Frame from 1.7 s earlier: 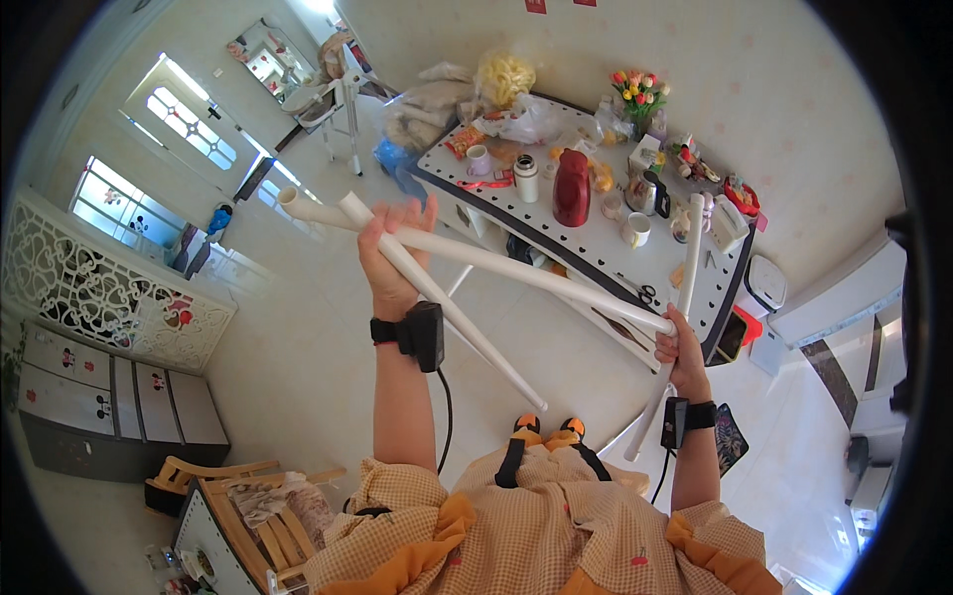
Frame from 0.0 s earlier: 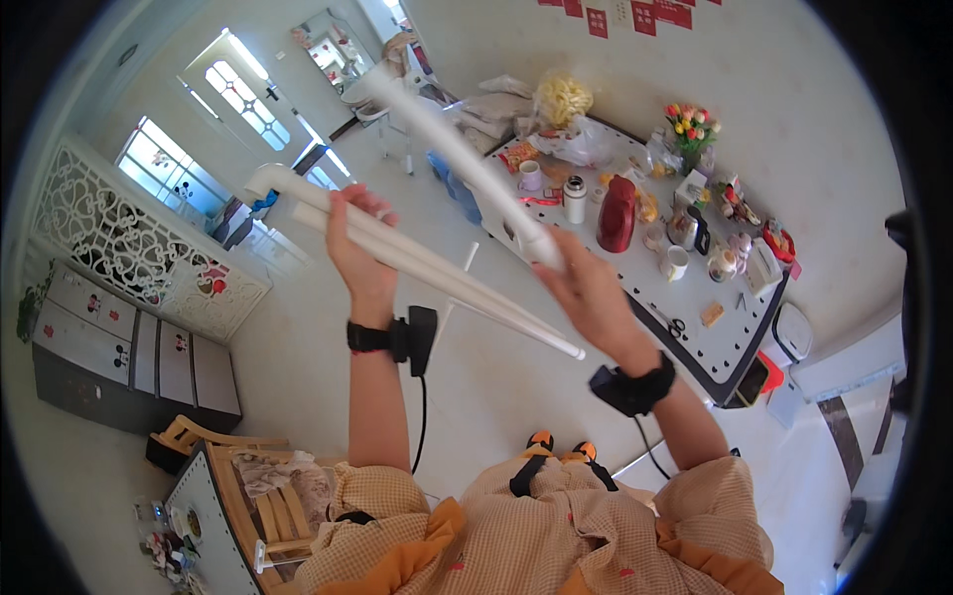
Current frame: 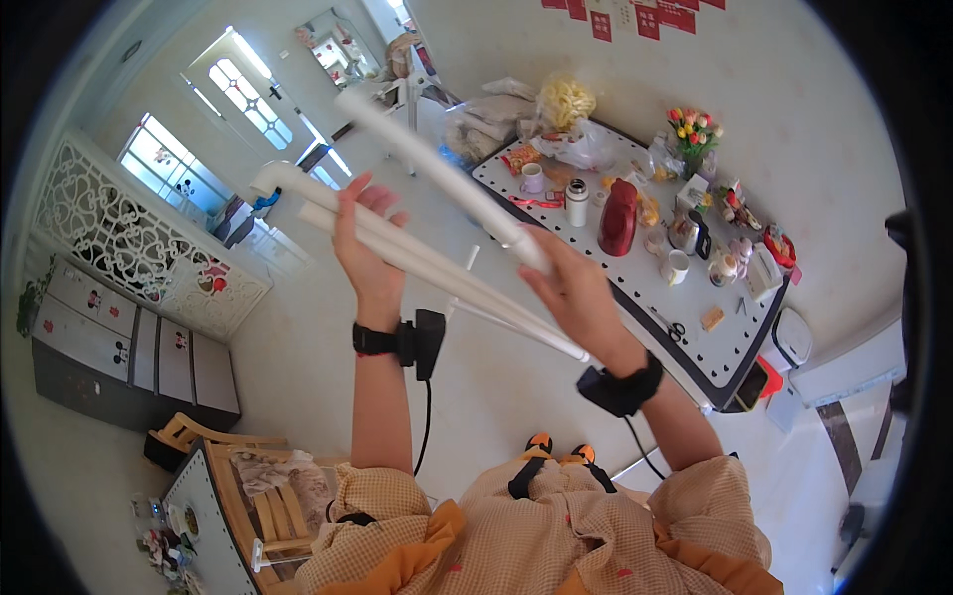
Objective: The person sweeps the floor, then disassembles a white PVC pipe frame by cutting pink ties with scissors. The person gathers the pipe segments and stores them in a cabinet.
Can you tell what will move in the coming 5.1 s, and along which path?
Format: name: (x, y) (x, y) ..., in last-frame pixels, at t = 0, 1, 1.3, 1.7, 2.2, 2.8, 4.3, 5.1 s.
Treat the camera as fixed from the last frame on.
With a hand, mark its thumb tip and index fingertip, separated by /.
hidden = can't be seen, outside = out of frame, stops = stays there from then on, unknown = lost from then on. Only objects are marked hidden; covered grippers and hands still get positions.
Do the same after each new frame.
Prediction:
long white PVC pipe with elbow ends: (424, 257) (416, 332) (369, 366) (327, 361) (341, 414) (270, 412) (303, 399) (326, 471)
plain straight white PVC pipe: (432, 277) (415, 306) (334, 343) (327, 383) (354, 435) (248, 409) (309, 474) (370, 477)
short capped white PVC pipe with tee: (509, 235) (332, 239) (208, 299) (219, 384) (250, 401) (214, 414) (308, 491) (309, 525)
T-shaped white PVC pipe section: (503, 323) (528, 313) (527, 309) (515, 387) (493, 318) (418, 431) (441, 390) (435, 381)
left hand: (338, 198)/(362, 183) (183, 219)/(185, 239) (120, 339)/(127, 347) (161, 419)/(169, 431) (197, 402)/(202, 413) (164, 441)/(170, 446) (241, 490)/(247, 482) (187, 518)/(196, 511)
right hand: (534, 276)/(539, 236) (551, 388)/(546, 382) (543, 326)/(537, 326) (468, 330)/(441, 328) (428, 428)/(435, 393) (461, 286)/(470, 317) (467, 289)/(460, 313) (488, 411)/(510, 414)

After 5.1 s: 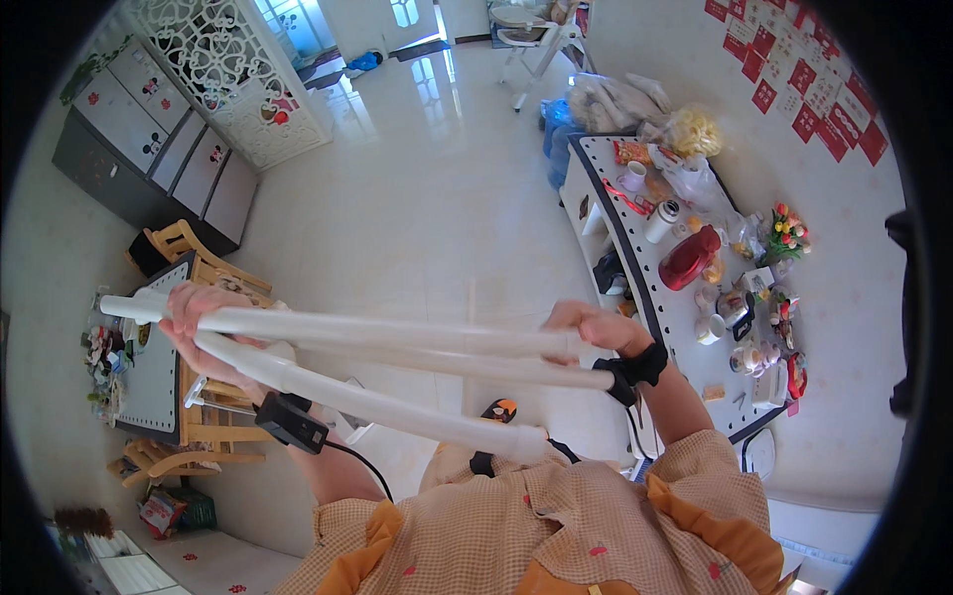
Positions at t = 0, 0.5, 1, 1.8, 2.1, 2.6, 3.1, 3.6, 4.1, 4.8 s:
long white PVC pipe with elbow ends: (380, 330) (395, 339) (375, 291) (311, 367) (303, 164) (291, 110) (220, 148) (192, 199) (157, 198) (167, 169)
plain straight white PVC pipe: (402, 358) (435, 371) (393, 363) (340, 399) (243, 333) (184, 291) (188, 317) (182, 328) (137, 238) (137, 238)
short capped white PVC pipe with tee: (305, 382) (307, 337) (293, 357) (255, 396) (210, 339) (163, 335) (191, 344) (186, 345) (152, 280) (152, 280)
T-shaped white PVC pipe section: (523, 296) (530, 287) (509, 289) (434, 211) (418, 196) (366, 143) (266, 127) (218, 153) (180, 161) (175, 119)
left hand: (164, 321)/(178, 316) (181, 301)/(193, 316) (174, 347)/(188, 357) (178, 398)/(197, 404) (166, 360)/(177, 359) (157, 369)/(160, 368) (184, 365)/(186, 370) (176, 369)/(183, 367) (165, 191)/(157, 194) (171, 159)/(175, 162)
right hand: (574, 348)/(568, 363) (562, 354)/(546, 343) (522, 266)/(530, 268) (461, 310)/(470, 287) (457, 123)/(456, 118) (366, 74)/(371, 85) (255, 98)/(264, 102) (210, 136)/(217, 138) (172, 169)/(176, 169) (175, 89)/(180, 96)

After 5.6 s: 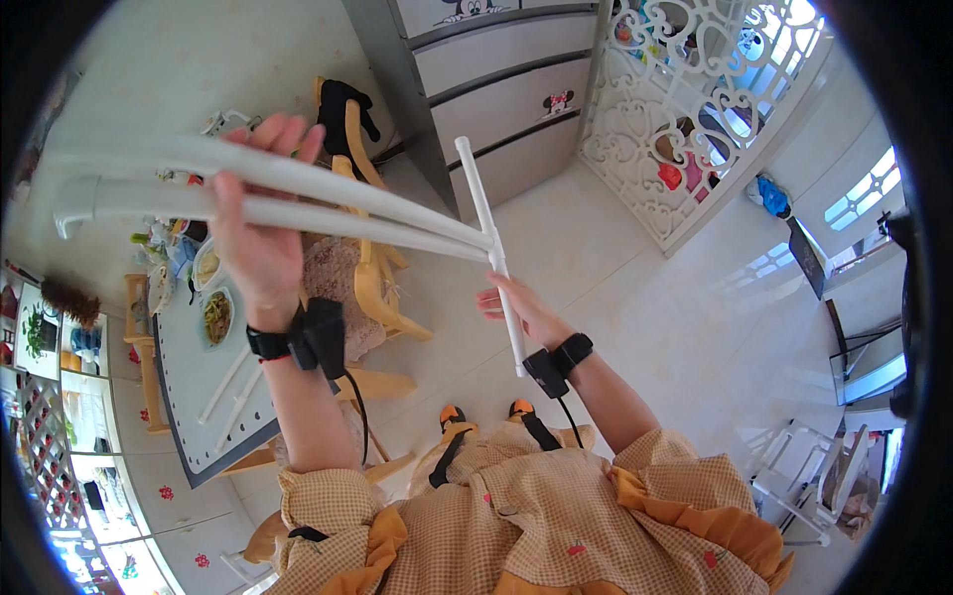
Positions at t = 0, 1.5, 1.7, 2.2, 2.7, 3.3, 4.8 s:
long white PVC pipe with elbow ends: (283, 214) (351, 270) (314, 299) (348, 302) (363, 281) (310, 332) (256, 381)
T-shaped white PVC pipe section: (350, 192) (354, 240) (336, 268) (368, 279) (407, 280) (349, 287) (349, 359)
left hand: (219, 176)/(246, 134) (200, 322)/(214, 331) (191, 328)/(203, 332) (182, 338)/(200, 351) (254, 326)/(261, 337) (202, 354)/(215, 331) (361, 364)/(342, 370)
right hand: (498, 275)/(488, 285) (504, 190)/(510, 168) (523, 215)/(499, 224) (546, 246)/(539, 253) (529, 247)/(537, 220) (561, 226)/(547, 256) (443, 274)/(451, 295)

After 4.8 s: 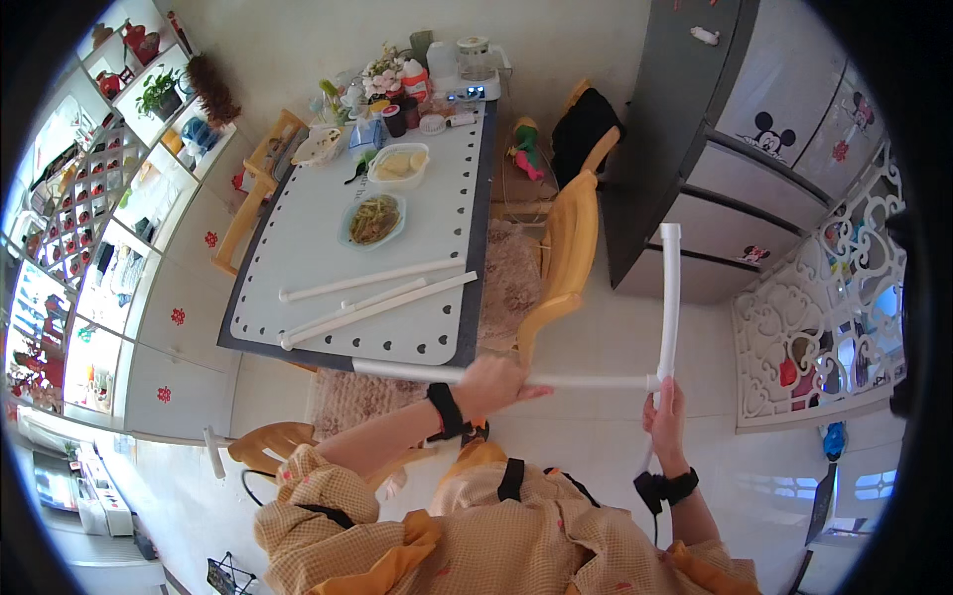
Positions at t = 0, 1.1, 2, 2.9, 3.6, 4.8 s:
long white PVC pipe with elbow ends: (380, 308) (380, 308) (335, 330) (394, 240) (220, 538) (159, 585)
plain straight white PVC pipe: (372, 278) (372, 278) (314, 331) (334, 258) (207, 580) (141, 587)
T-shaped white PVC pipe section: (536, 381) (364, 356) hidden hidden hidden hidden
left hand: (549, 394)/(515, 382) (345, 331)/(352, 336) (329, 314)/(338, 314) (390, 272)/(346, 258) (231, 531)/(230, 526) (152, 585)/(157, 575)
right hand: (672, 375)/(658, 391) (384, 341)/(372, 309) (355, 344)/(334, 308) (363, 322)/(343, 289) (286, 556)/(230, 526) (163, 583)/(171, 577)

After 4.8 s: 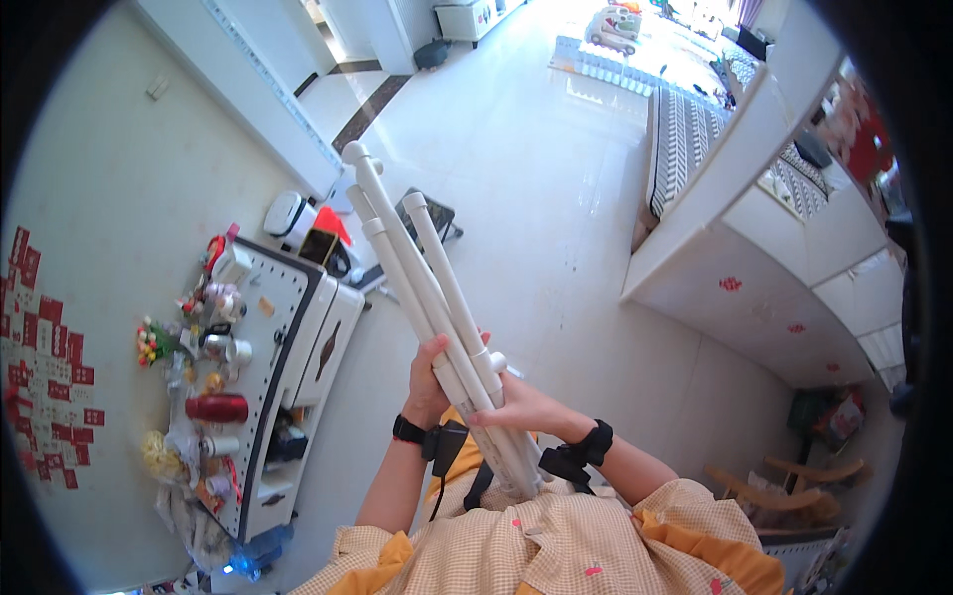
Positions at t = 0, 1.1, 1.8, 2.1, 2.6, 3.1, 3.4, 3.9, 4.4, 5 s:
long white PVC pipe with elbow ends: (439, 327) outside outside outside outside outside outside outside outside outside
plain straight white PVC pipe: (426, 330) outside outside outside outside outside outside outside outside outside
left hand: (440, 336)/(466, 319) outside outside outside outside outside outside outside outside outside
right hand: (471, 419)/(473, 374) (498, 8)/(497, 7) outside outside outside outside outside outside outside outside

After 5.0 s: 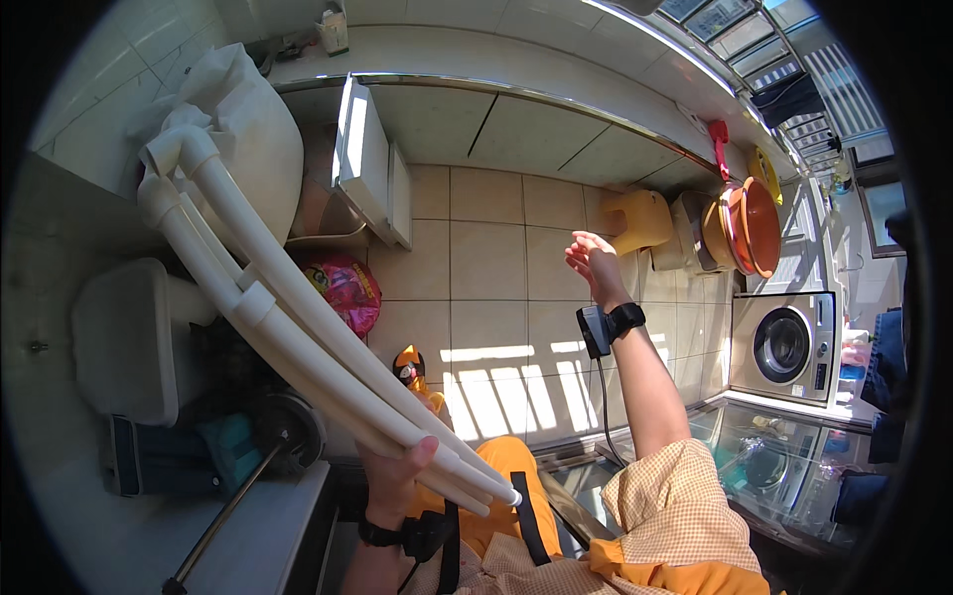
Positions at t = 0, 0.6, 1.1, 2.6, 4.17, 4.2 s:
long white PVC pipe with elbow ends: (328, 335) (470, 187) (501, 140) (538, 138) (575, 151) (576, 151)
plain straight white PVC pipe: (316, 350) (472, 190) (503, 140) (554, 148) (569, 150) (570, 150)
metal-framed cabinet door: (533, 137) (533, 137) (531, 160) (435, 166) stops
metal-framed cabinet door: (618, 158) (618, 158) (618, 158) (643, 167) (644, 191) (644, 191)
left hand: (431, 442)/(406, 399) (548, 225)/(497, 227) (574, 192)/(516, 185) (549, 193)/(540, 175) (564, 187)/(557, 175) (564, 186)/(556, 175)
right hand: (581, 238)/(573, 235) (584, 128)/(580, 122) (588, 169)/(578, 175) (594, 194)/(591, 188) (606, 221)/(620, 208) (604, 220)/(620, 207)

